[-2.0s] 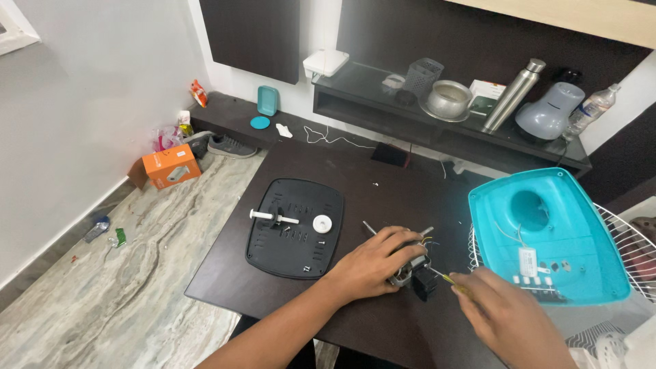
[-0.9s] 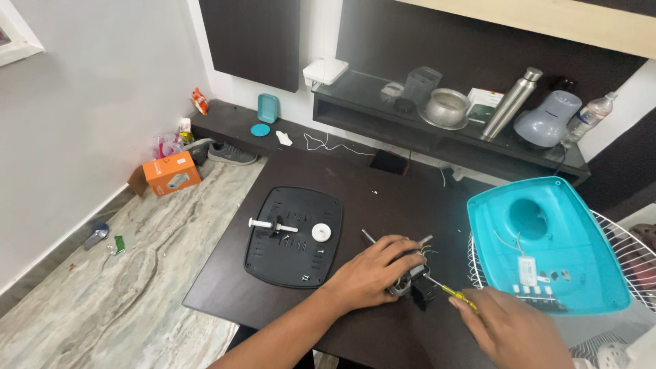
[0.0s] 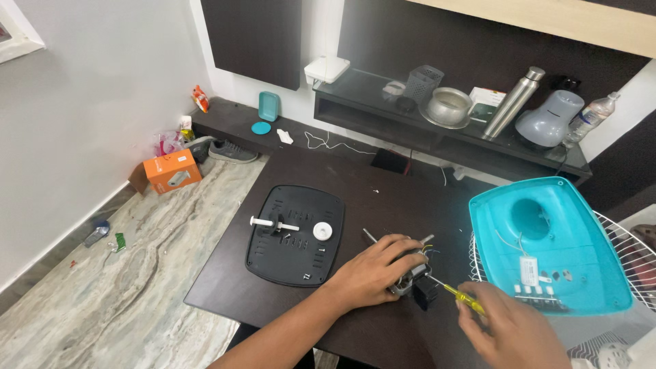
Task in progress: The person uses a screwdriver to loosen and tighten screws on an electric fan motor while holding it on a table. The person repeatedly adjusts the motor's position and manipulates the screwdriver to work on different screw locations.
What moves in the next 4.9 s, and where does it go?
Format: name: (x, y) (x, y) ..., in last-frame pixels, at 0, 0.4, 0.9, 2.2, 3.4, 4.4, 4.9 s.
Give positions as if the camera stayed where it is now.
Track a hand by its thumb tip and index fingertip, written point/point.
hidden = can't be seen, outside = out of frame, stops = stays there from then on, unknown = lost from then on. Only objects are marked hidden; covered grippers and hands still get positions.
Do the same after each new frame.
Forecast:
left hand: (399, 297)/(425, 260) (399, 297)/(425, 260) (400, 295)/(424, 260) (400, 295)/(425, 259) (407, 306)/(425, 285) stops
right hand: (458, 309)/(467, 291) (459, 314)/(468, 294) (461, 312)/(469, 299) (457, 311)/(466, 302) (462, 313)/(463, 299) (465, 293)/(476, 308) (459, 291)/(467, 297)

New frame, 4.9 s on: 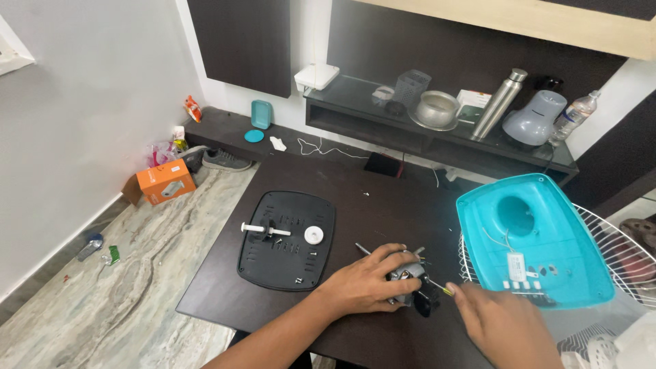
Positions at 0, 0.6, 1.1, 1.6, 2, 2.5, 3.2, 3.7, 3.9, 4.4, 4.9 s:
silver electric fan motor: (405, 280) (379, 249) (381, 251) (384, 254) (385, 254) (393, 263) (400, 270) stops
yellow-handled screwdriver: (448, 291) (459, 277) (420, 270) (417, 274) (421, 273) (438, 261) (440, 275) (441, 277) (442, 281) (449, 289) (450, 293)
left hand: (401, 307)/(418, 285) (395, 275)/(373, 232) (397, 278)/(369, 232) (397, 283)/(378, 238) (398, 284)/(384, 243) (402, 293)/(398, 262) (403, 296)/(410, 274) (402, 296)/(412, 274) (403, 298)/(414, 279) stops
right hand: (451, 289)/(459, 295) (460, 286)/(463, 275) (395, 276)/(421, 245) (399, 277)/(415, 256) (400, 278)/(417, 255) (443, 274)/(439, 257) (441, 291)/(445, 275) (445, 296)/(446, 280) (442, 295)/(446, 278) (446, 303)/(450, 284) (443, 294)/(446, 285)

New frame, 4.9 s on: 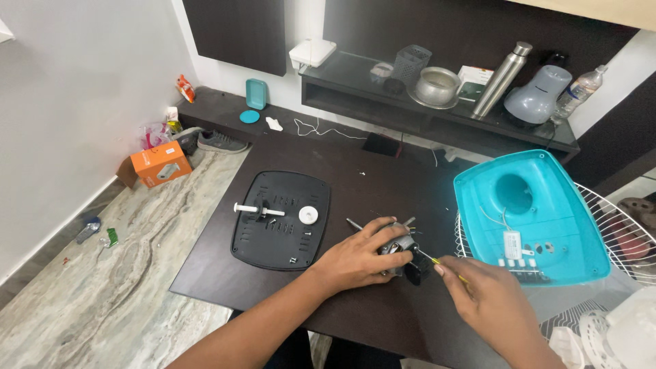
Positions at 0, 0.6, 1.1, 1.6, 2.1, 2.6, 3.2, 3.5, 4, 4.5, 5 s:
silver electric fan motor: (397, 251) (397, 250) (398, 251) (398, 251) (396, 250) (397, 251) (397, 231) (396, 234) (397, 235) (389, 238) (389, 238)
yellow-handled screwdriver: (444, 268) (449, 268) (443, 266) (447, 263) (446, 264) (447, 266) (443, 255) (429, 259) (426, 255) (424, 250) (424, 250)
left hand: (394, 275)/(410, 258) (392, 277)/(409, 257) (395, 277)/(412, 257) (393, 278)/(411, 257) (394, 276)/(410, 255) (393, 275)/(409, 257) (381, 254)/(417, 233) (383, 250)/(416, 234) (387, 255)/(412, 241) (340, 248)/(350, 224) (362, 274)/(367, 229)
right hand: (437, 269)/(440, 260) (440, 279)/(446, 259) (443, 263)/(445, 269) (452, 282)/(457, 257) (449, 276)/(453, 263) (444, 277)/(456, 264) (443, 268)/(454, 255) (421, 265)/(433, 253) (416, 268)/(430, 246) (415, 274)/(431, 246) (416, 275)/(429, 248)

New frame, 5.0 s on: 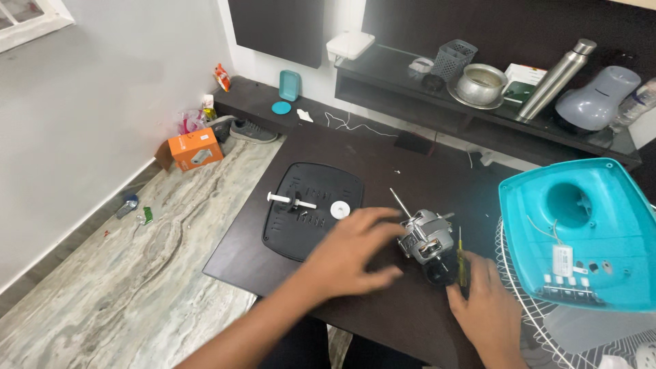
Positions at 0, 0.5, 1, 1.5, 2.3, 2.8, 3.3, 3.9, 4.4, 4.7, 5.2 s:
silver electric fan motor: (428, 241) (435, 244) (422, 239) (405, 224) (406, 221) (401, 217) (405, 219) (412, 231) (423, 237) (425, 238) (410, 230)
small metal screw: hidden hidden hidden hidden hidden hidden (430, 245) (467, 247) (440, 239) (438, 236) (384, 228)
left hand: (397, 276)/(404, 230) (436, 292)/(454, 240) (431, 285)/(438, 233) (425, 256)/(405, 204) (420, 255)/(404, 203) (406, 235)/(394, 199) (415, 248)/(399, 202) (431, 272)/(423, 221) (429, 285)/(441, 231) (430, 286)/(442, 230) (377, 250)/(381, 217)
right hand: (450, 282)/(466, 255) (448, 287)/(459, 261) (428, 280)/(440, 251) (448, 253)/(443, 237) (442, 249)/(447, 241) (443, 246)/(443, 234) (439, 254)/(437, 241) (470, 252)/(474, 238) (448, 251)/(448, 237) (445, 249)/(444, 234) (392, 244)/(388, 229)

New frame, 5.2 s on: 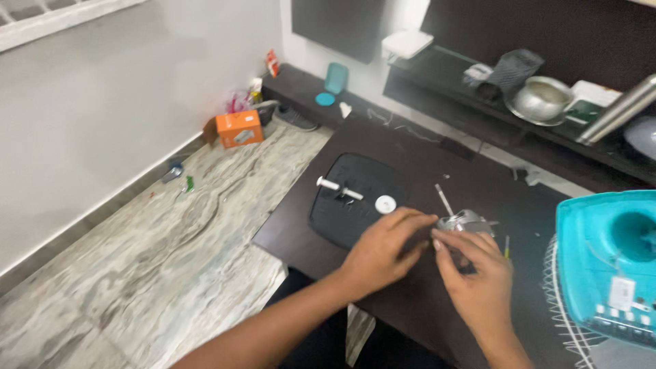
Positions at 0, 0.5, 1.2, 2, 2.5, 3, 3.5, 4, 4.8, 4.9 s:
silver electric fan motor: (466, 234) (466, 234) (466, 234) (466, 234) (471, 245) (477, 245) (477, 247) (474, 241) stops
small metal screw: (434, 230) (364, 217) hidden hidden (345, 221) stops
left hand: (422, 251)/(433, 218) (361, 223)/(366, 208) (352, 223)/(356, 209) (350, 225)/(355, 203) (436, 299)/(474, 258) (488, 297)/(501, 245) (478, 291)/(492, 248) (476, 293)/(495, 248) (471, 286)/(488, 241) (472, 287)/(488, 240)
right hand: (439, 247)/(437, 231) (371, 235)/(367, 217) (388, 228)/(386, 221) (398, 234)/(395, 220) (524, 293)/(518, 283) (521, 282)/(523, 277) (494, 286)/(496, 274) (486, 285)/(484, 264) (483, 288)/(479, 257) (484, 288)/(478, 256)

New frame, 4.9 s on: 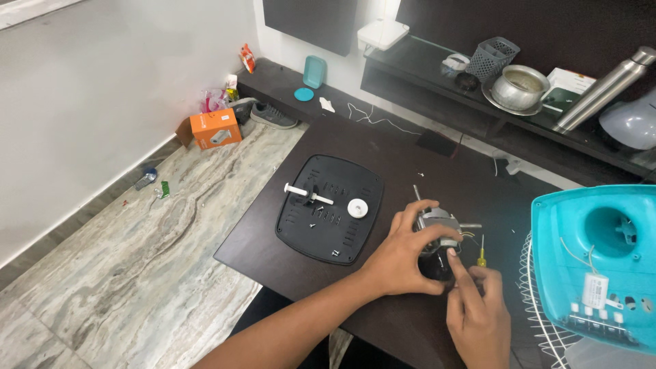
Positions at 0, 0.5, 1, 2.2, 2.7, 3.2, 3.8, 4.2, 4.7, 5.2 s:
silver electric fan motor: (438, 240) (438, 249) (438, 253) (426, 230) (429, 238) (435, 246) (439, 249) (439, 245) (438, 243) (437, 238)
left hand: (442, 287)/(458, 238) (445, 292)/(454, 237) (444, 293)/(453, 241) (442, 266)/(432, 206) (444, 276)/(442, 218) (441, 292)/(455, 238) (439, 293)/(449, 247) (438, 297)/(431, 265) (431, 297)/(435, 273) (436, 292)/(460, 275)
right hand: (456, 286)/(449, 254) (463, 291)/(459, 269) (457, 292)/(456, 270) (451, 270)/(458, 254) (450, 272)/(452, 259) (447, 279)/(454, 262) stops

